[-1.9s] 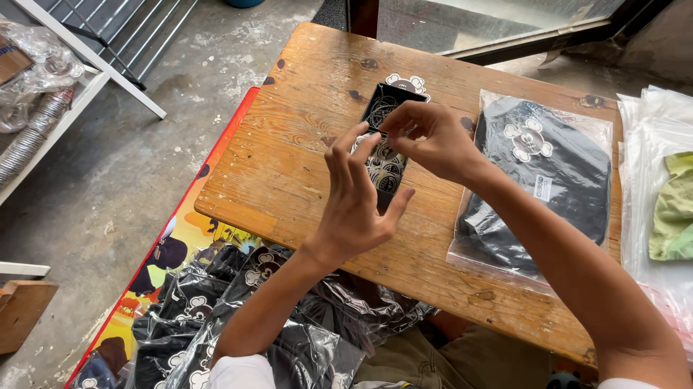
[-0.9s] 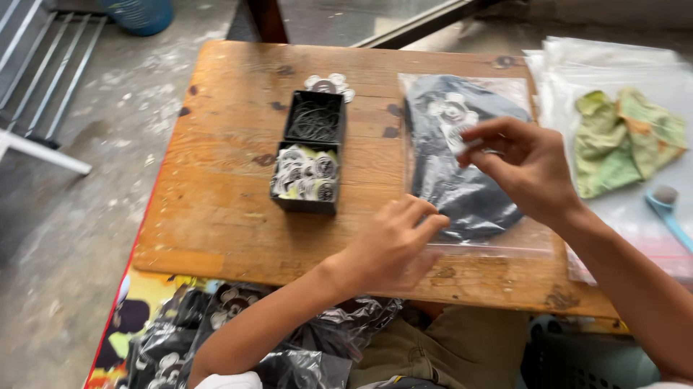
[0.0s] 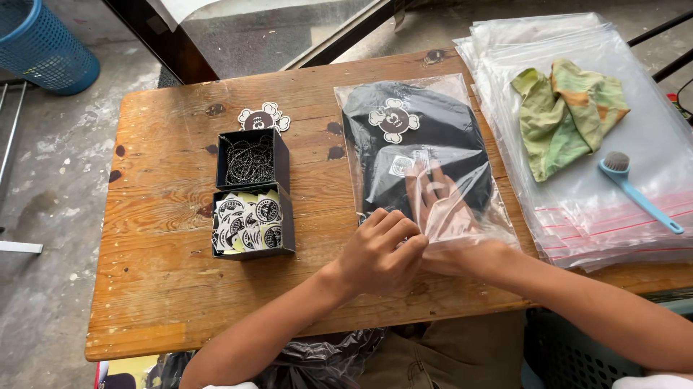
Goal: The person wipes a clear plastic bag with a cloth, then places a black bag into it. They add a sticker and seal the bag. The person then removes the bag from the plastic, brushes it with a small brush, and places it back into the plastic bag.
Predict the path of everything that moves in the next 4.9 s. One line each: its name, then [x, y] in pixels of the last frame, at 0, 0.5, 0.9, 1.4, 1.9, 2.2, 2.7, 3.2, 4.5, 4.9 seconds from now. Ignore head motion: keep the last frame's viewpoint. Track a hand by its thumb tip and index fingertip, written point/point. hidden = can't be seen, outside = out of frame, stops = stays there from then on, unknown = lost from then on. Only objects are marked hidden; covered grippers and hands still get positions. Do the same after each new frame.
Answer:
left hand: [423, 243]/[417, 246] [412, 244]/[415, 241] [423, 260]/[421, 237] [414, 259]/[407, 240] [413, 257]/[405, 241] [411, 261]/[405, 246] stops
right hand: [392, 245]/[405, 175] [526, 255]/[519, 240] [531, 235]/[535, 240] [522, 234]/[525, 238] [514, 240]/[514, 243] [513, 240]/[518, 244] [502, 243]/[508, 247] [499, 242]/[501, 251] [480, 245]/[483, 250] [478, 248]/[477, 251]

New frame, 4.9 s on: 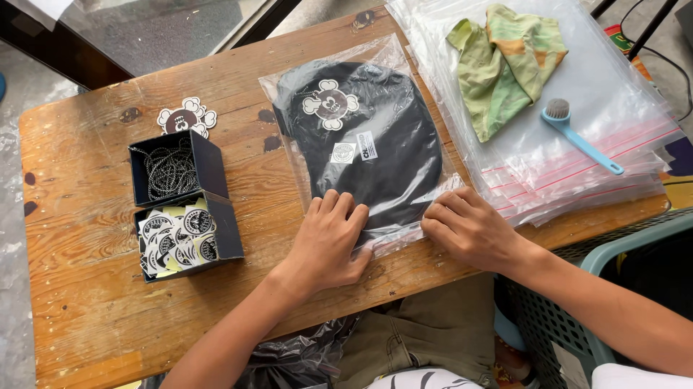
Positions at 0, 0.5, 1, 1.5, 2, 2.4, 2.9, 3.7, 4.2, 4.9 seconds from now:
left hand: [367, 250]/[357, 230] [344, 256]/[355, 235] [354, 251]/[354, 234] [356, 254]/[355, 236] [359, 255]/[357, 236] [361, 256]/[358, 237] [363, 254]/[358, 238] [356, 258]/[358, 238] stops
right hand: [424, 224]/[425, 227] [422, 226]/[423, 228] [417, 231]/[417, 232] [412, 232]/[413, 233] [401, 237]/[413, 235] [399, 235]/[410, 233] [400, 233]/[413, 234] [386, 243]/[395, 240] [388, 241]/[391, 240] [374, 250]/[387, 244]

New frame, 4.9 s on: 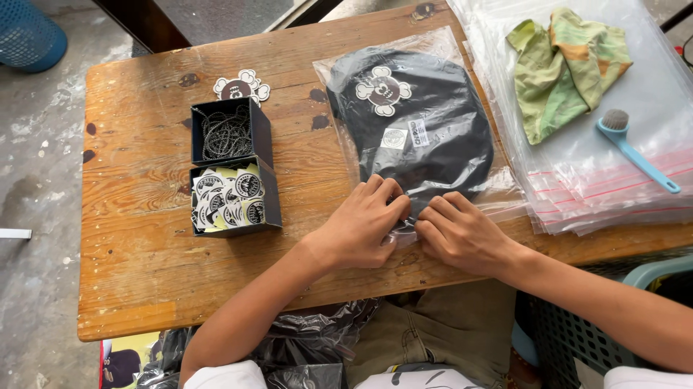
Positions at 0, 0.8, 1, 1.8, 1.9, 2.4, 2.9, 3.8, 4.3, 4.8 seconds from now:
clear zip bag containing a black pouch with a cartoon tag: [414, 136] [413, 135] [413, 135] [413, 136] [414, 135] [412, 137] [414, 136] [408, 161] [460, 184] [426, 190]
small white sticker with a round logo: [394, 138] [394, 138] [394, 138] [394, 138] [394, 138] [394, 138] [394, 138] [386, 149] [453, 155] hidden
left hand: [389, 241]/[397, 221] [385, 240]/[393, 221] [386, 241]/[395, 221] [387, 246]/[395, 220] [388, 245]/[395, 220] [383, 254]/[395, 221] [376, 244]/[398, 221] [393, 236]/[407, 208] [453, 220]/[476, 178] [389, 211]/[392, 186]
right hand: [413, 234]/[426, 230] [407, 233]/[418, 231] [405, 234]/[421, 231] [396, 238]/[411, 233] [395, 238]/[411, 234] [392, 237]/[406, 233] [387, 241]/[397, 234] [440, 80]/[454, 81] [514, 146]/[535, 143] [440, 207]/[447, 137]

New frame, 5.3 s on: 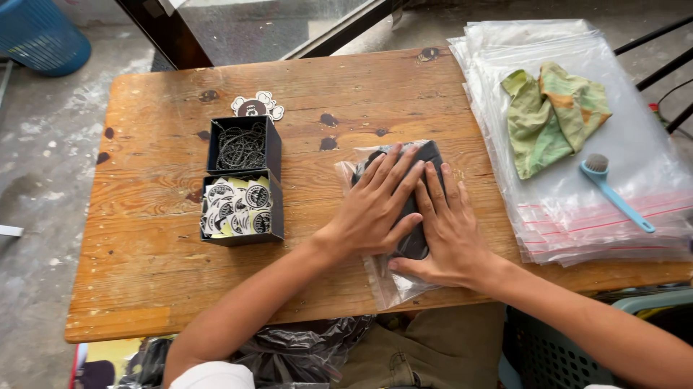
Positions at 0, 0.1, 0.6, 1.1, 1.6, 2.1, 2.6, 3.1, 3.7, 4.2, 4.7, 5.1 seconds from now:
clear zip bag containing a black pouch with a cartoon tag: [409, 216] [410, 216] [406, 217] [404, 216] [413, 220] [414, 221] [410, 218] [413, 220] [416, 221] [420, 221] [421, 222] [466, 218]
left hand: [422, 214]/[424, 163] [417, 213]/[418, 160] [399, 214]/[405, 166] [395, 209]/[412, 159] [398, 206]/[412, 162] [400, 234]/[397, 228] [400, 231]/[394, 231] [404, 233]/[396, 233] [405, 236]/[398, 234] [406, 237]/[399, 234] [377, 204]/[348, 193] [382, 206]/[365, 189]
right hand: [388, 270]/[415, 179] [389, 269]/[418, 178] [386, 270]/[409, 185] [388, 267]/[402, 199] [422, 293]/[392, 264] [343, 164]/[349, 155] [341, 166]/[357, 168] [343, 174]/[365, 171] [347, 184]/[366, 176] [355, 187]/[358, 186] [411, 215]/[448, 137] [550, 198]/[538, 170]

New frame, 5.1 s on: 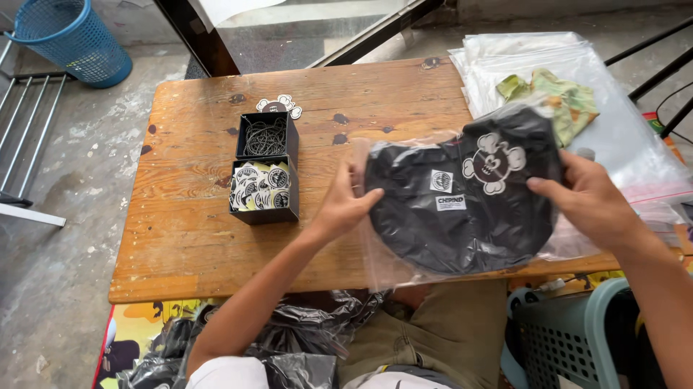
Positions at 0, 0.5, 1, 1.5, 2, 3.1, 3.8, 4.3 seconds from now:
clear zip bag containing a black pouch with a cartoon tag: [457, 200] [321, 313] outside hidden hidden hidden hidden hidden
small white sticker with a round logo: [441, 180] [296, 301] outside hidden hidden hidden hidden hidden
black pouch with red lining and a white label: hidden hidden hidden hidden outside outside [514, 213] [423, 185]
left hand: [383, 189]/[369, 175] [222, 375]/[192, 357] outside [428, 377]/[424, 360] outside outside [476, 175]/[488, 184] [409, 177]/[373, 165]
right hand: [530, 181]/[520, 158] [396, 236]/[384, 220] [328, 288]/[310, 276] [681, 293]/[667, 274] outside outside [517, 294]/[514, 283] [431, 251]/[433, 209]

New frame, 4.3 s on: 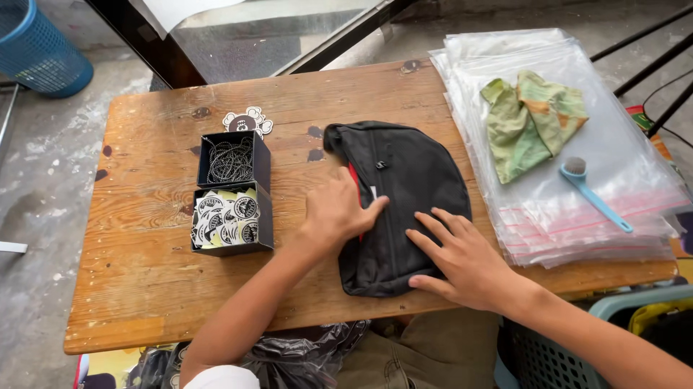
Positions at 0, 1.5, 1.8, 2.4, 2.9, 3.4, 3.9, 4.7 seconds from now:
small light-blue brush: [593, 197] [586, 188] [596, 173] [390, 138] [409, 264] [401, 281] [452, 171] [492, 207]
left hand: [385, 198]/[346, 184] [359, 205]/[359, 178] [359, 207]/[358, 179] [356, 212]/[355, 179] [355, 214]/[357, 180] [357, 214]/[358, 181] [372, 220]/[358, 180] [369, 226]/[393, 205]
right hand: [410, 281]/[411, 234] [593, 199]/[602, 192] [608, 181]/[619, 177] [392, 142]/[384, 136] [412, 255]/[409, 260] [410, 282]/[401, 279] [456, 182]/[450, 174] [495, 215]/[492, 208]

